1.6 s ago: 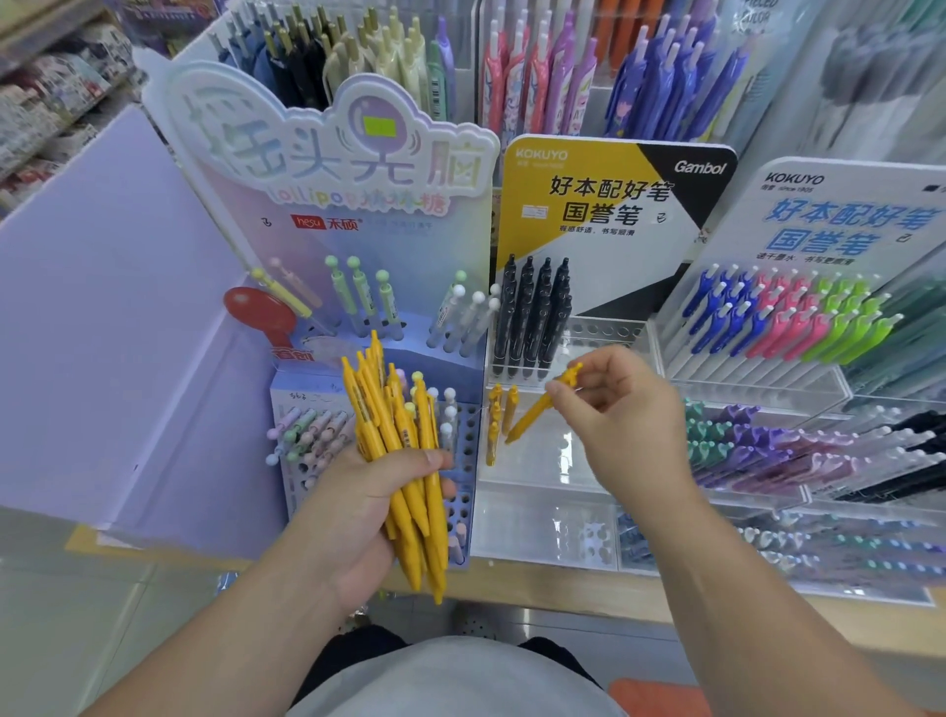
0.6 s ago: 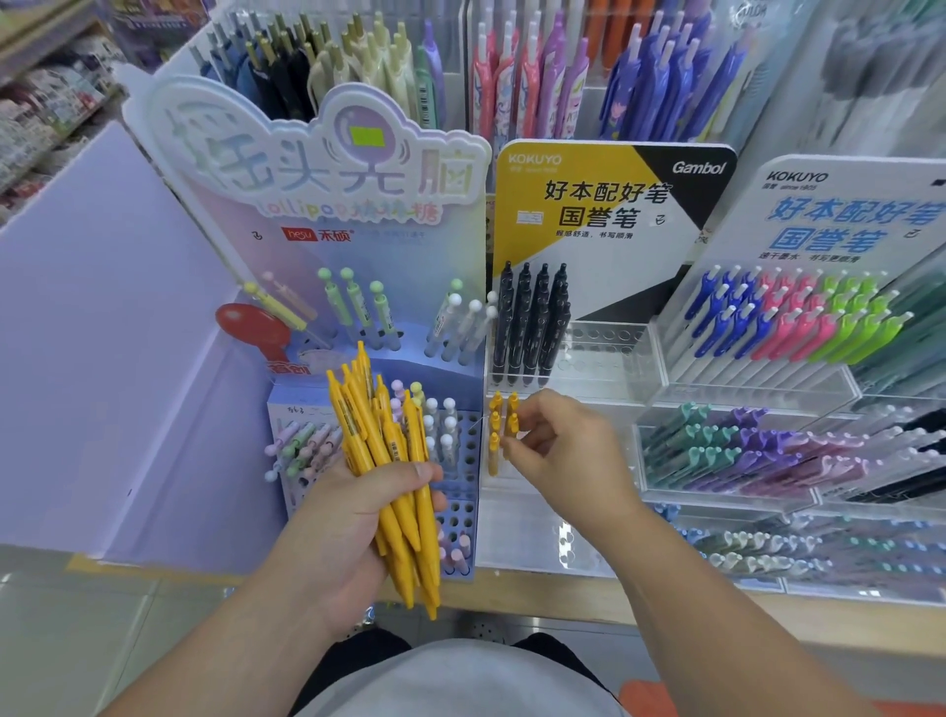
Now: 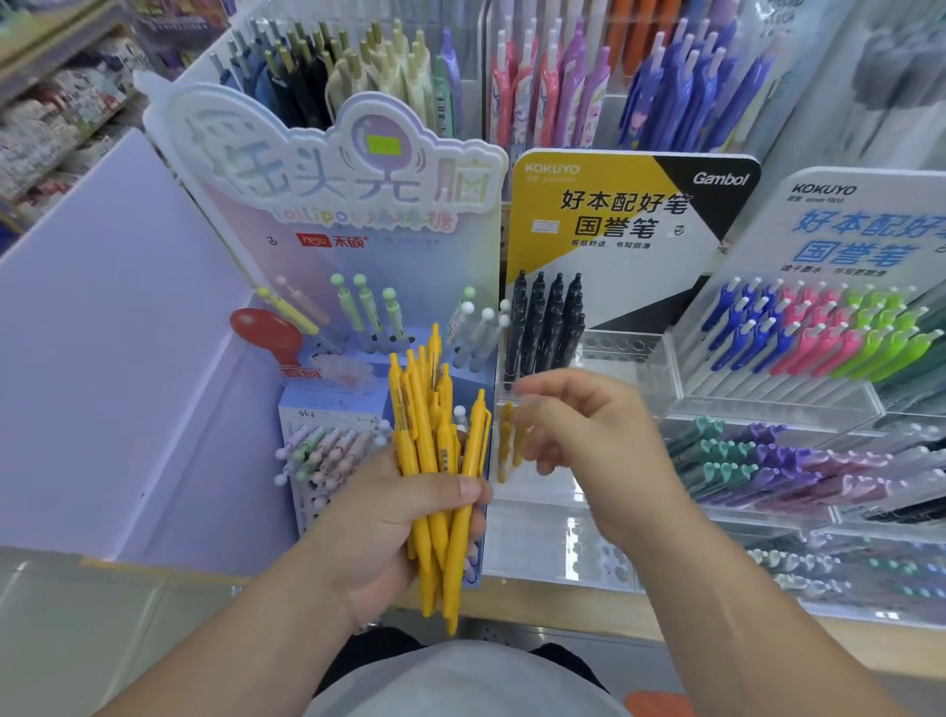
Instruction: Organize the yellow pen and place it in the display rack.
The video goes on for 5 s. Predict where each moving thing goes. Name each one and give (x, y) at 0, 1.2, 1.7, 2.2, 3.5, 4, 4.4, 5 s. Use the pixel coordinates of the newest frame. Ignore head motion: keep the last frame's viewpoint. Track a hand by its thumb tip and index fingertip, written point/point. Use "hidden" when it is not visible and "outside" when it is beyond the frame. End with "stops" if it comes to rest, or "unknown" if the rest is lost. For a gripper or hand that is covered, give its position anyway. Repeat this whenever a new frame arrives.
bunch of yellow pens: (433, 473) (413, 473) (413, 474) (417, 481) (464, 496) (418, 484) (416, 484) (423, 483)
yellow pen: (466, 510) (527, 453) (514, 464) (517, 468) hidden hidden hidden hidden
yellow pen: hidden hidden hidden hidden (617, 382) (556, 408) (540, 424) (537, 423)
left hand: (482, 496)/(489, 481) (461, 465)/(466, 434) (460, 475)/(469, 442) (468, 481)/(473, 450) (506, 519)/(528, 484) (461, 468)/(482, 435) (458, 469)/(477, 437) (466, 466)/(484, 434)
right hand: (523, 409)/(515, 399) (536, 455)/(532, 439) (523, 458)/(526, 442) (528, 437)/(509, 417) (673, 354)/(663, 331) (577, 398)/(560, 389) (551, 415)/(535, 401) (539, 420)/(537, 399)

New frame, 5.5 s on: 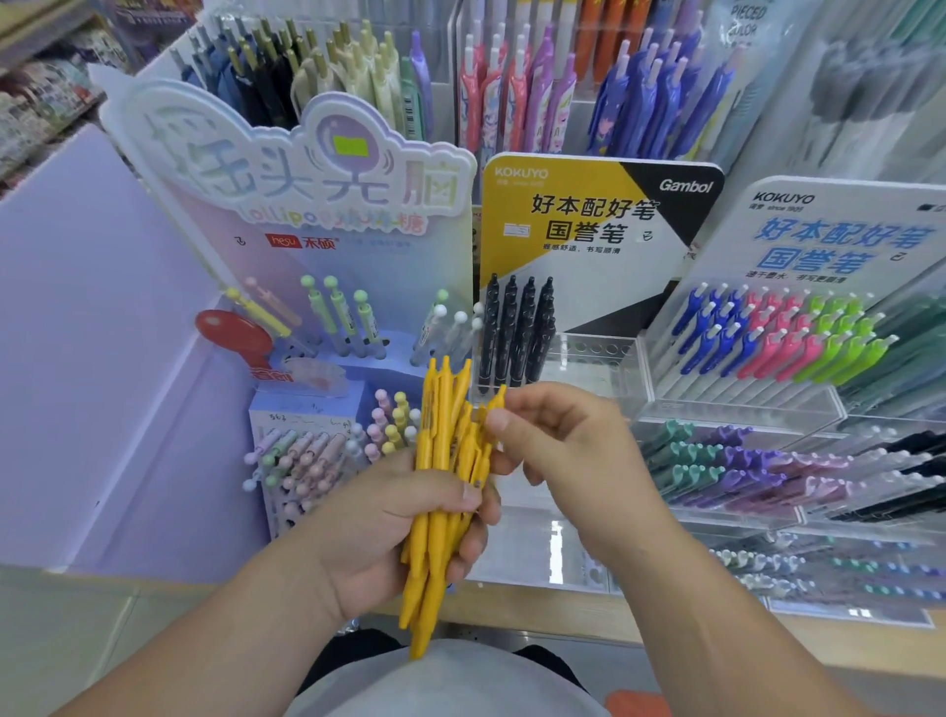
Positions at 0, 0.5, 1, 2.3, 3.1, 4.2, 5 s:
bunch of yellow pens: (439, 500) (432, 500) (391, 477) (434, 482) (400, 486) (409, 492) (461, 481)
yellow pen: (479, 458) (562, 388) (527, 431) hidden hidden hidden hidden
yellow pen: hidden hidden hidden (489, 492) (523, 448) (509, 468) hidden
left hand: (486, 509)/(516, 475) (476, 501)/(505, 477) (424, 452)/(443, 441) (490, 475)/(499, 463) (446, 457)/(449, 454) (460, 467)/(461, 466) (518, 481)/(533, 469)
right hand: (497, 416)/(496, 412) (605, 351)/(600, 338) (538, 422)/(537, 402) (504, 449)/(498, 445) (531, 437)/(525, 414) (508, 467)/(509, 449) (527, 435)/(524, 436)

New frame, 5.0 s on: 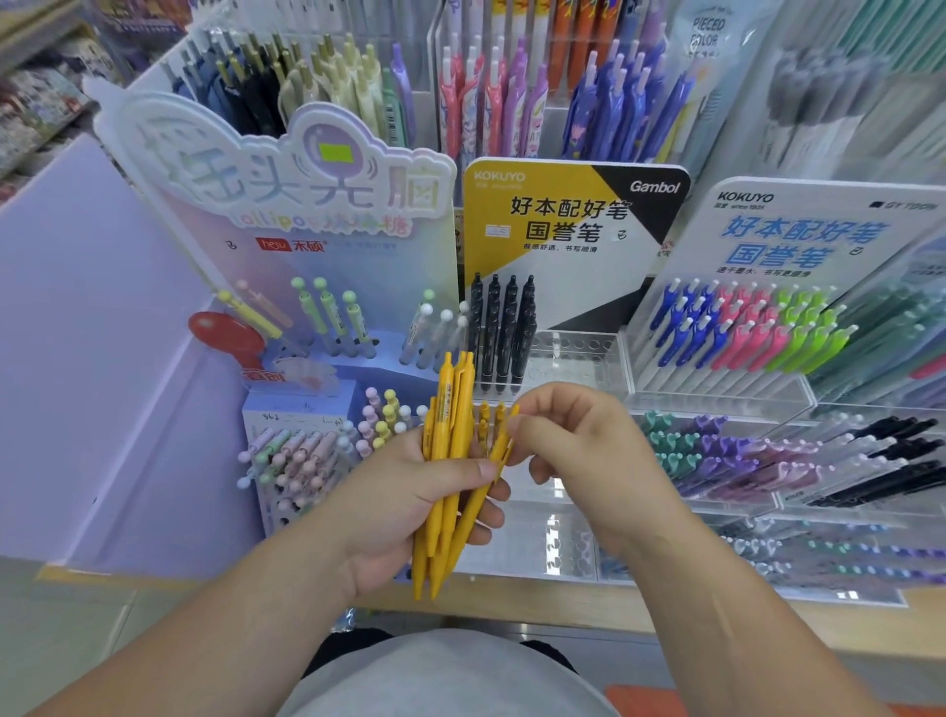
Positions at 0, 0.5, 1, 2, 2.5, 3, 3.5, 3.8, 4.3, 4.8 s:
bunch of yellow pens: (446, 470) (426, 460) (392, 464) (388, 455) (394, 454) (438, 461) (418, 475) (408, 475) stops
yellow pen: (482, 488) (558, 406) (528, 400) (522, 399) (514, 420) hidden hidden hidden hidden hidden
yellow pen: hidden hidden hidden hidden hidden (471, 438) (575, 391) (529, 421) (524, 421) (515, 438)
left hand: (501, 468)/(516, 457) (477, 439)/(476, 435) (435, 424)/(442, 420) (419, 414)/(445, 408) (431, 420)/(447, 406) (502, 460)/(482, 460) (456, 427)/(472, 428) (445, 425)/(462, 425) (438, 423)/(456, 421) (437, 426)/(455, 423)
right hand: (510, 425)/(508, 426) (592, 363)/(594, 354) (534, 394)/(538, 377) (526, 392)/(528, 380) (514, 422)/(516, 406) (497, 398)/(494, 400) (602, 366)/(603, 354) (535, 420)/(539, 405) (528, 423)/(531, 408) (516, 441)/(516, 425)

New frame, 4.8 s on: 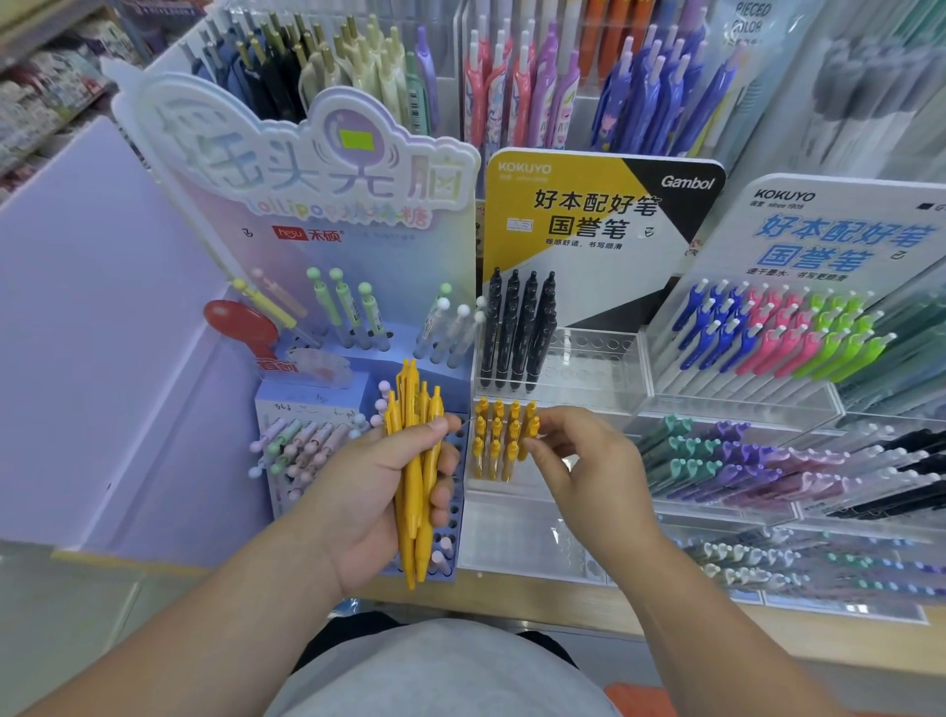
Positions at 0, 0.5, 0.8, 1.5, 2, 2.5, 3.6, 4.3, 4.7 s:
bunch of yellow pens: (414, 473) (423, 471) (445, 480) (436, 473) (436, 458) (415, 458) (455, 474) (452, 465) (437, 458)
yellow pen: hidden hidden (466, 473) (501, 440) (546, 410) (544, 441) hidden hidden hidden
yellow pen: hidden hidden hidden hidden hidden hidden hidden (585, 379) (569, 405)
yellow pen: hidden hidden hidden hidden hidden hidden hidden (471, 438) (454, 427)
left hand: (452, 424)/(469, 421) (468, 441)/(485, 432) (496, 464)/(498, 478) (485, 458)/(483, 458) (485, 433)/(482, 444) (442, 394)/(466, 422) (511, 462)/(501, 465) (475, 417)/(504, 441) (464, 416)/(481, 419)
right hand: (530, 440)/(530, 424) (540, 426)/(546, 416) (498, 421)/(490, 416) (534, 398)/(538, 395) (585, 376)/(585, 350) (547, 436)/(552, 408) (519, 412)/(521, 403) (652, 359)/(637, 342) (584, 386)/(584, 378)

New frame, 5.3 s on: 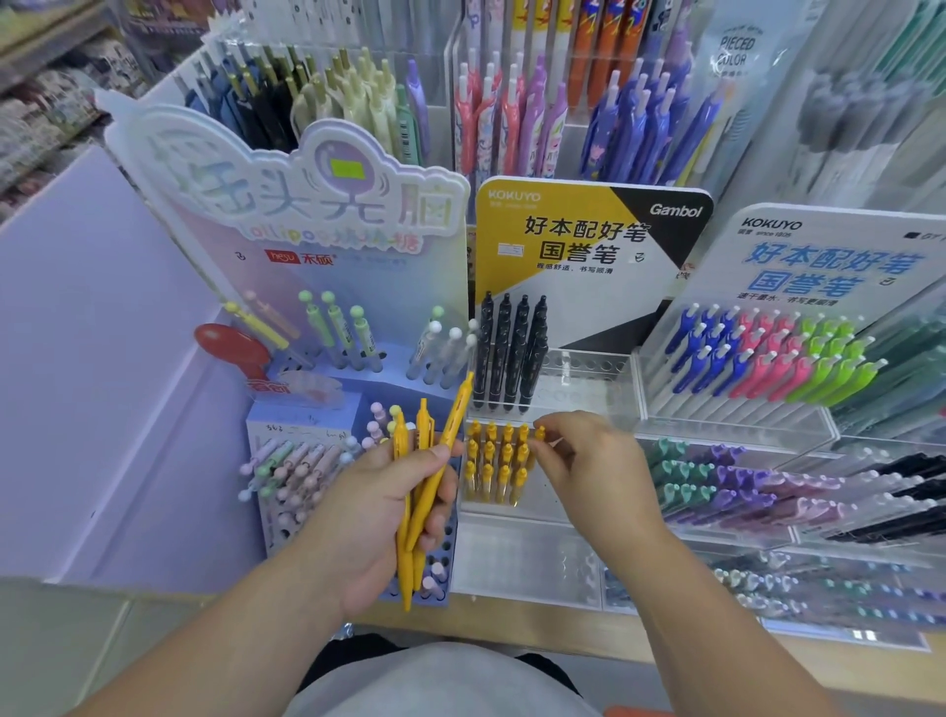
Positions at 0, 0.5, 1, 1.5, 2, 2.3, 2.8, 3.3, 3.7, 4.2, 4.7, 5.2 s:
bunch of yellow pens: (420, 488) (433, 506) (428, 515) (423, 512) (418, 512) (416, 512) (412, 515) (448, 545) hidden hidden hidden hidden
yellow pen: (440, 460) (486, 477) (584, 431) (552, 445) (552, 452) (550, 451) (536, 463) hidden hidden hidden hidden hidden
yellow pen: hidden hidden hidden hidden hidden hidden hidden (486, 515) (574, 452) (545, 478) (535, 487) hidden
yellow pen: hidden hidden hidden hidden hidden hidden hidden hidden (417, 530) (416, 508) (444, 512) (529, 517)
left hand: (448, 450)/(466, 451) (487, 479)/(489, 474) (455, 459)/(474, 464) (452, 456)/(462, 460) (447, 449)/(450, 462) (448, 448)/(456, 455) (439, 448)/(461, 454) (507, 468)/(521, 517) (450, 443)/(457, 479) (419, 438)/(440, 464) (457, 474)/(475, 463) (549, 494)/(549, 483)
right hand: (533, 443)/(536, 433) (536, 426)/(534, 428) (627, 395)/(627, 379) (559, 432)/(567, 413) (556, 435)/(565, 415) (554, 437)/(563, 415) (530, 469)/(533, 445) (522, 469)/(511, 446) (620, 419)/(614, 402) (555, 476)/(552, 452) (539, 482)/(550, 446) (557, 488)/(561, 458)

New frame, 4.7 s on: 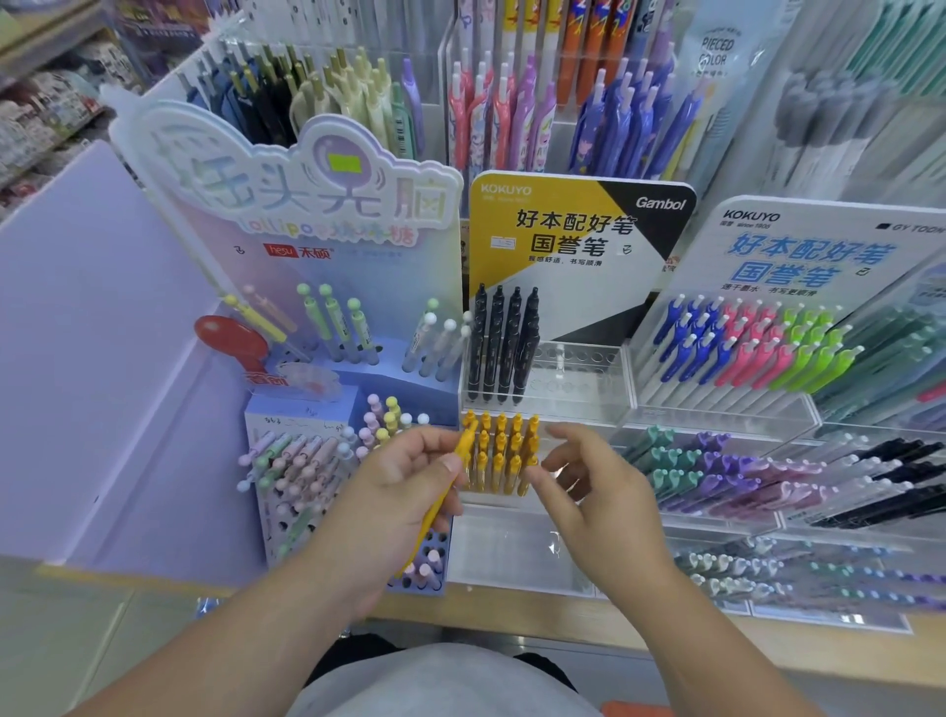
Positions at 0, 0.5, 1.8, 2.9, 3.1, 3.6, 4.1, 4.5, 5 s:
yellow pen: (439, 497) (522, 500) (546, 434) hidden hidden hidden hidden hidden hidden
left hand: (452, 460)/(470, 449) (541, 478)/(541, 467) (483, 445)/(484, 416) outside outside outside outside outside outside
right hand: (532, 469)/(542, 433) (549, 471)/(552, 442) (549, 428)/(543, 414) outside outside outside outside outside outside

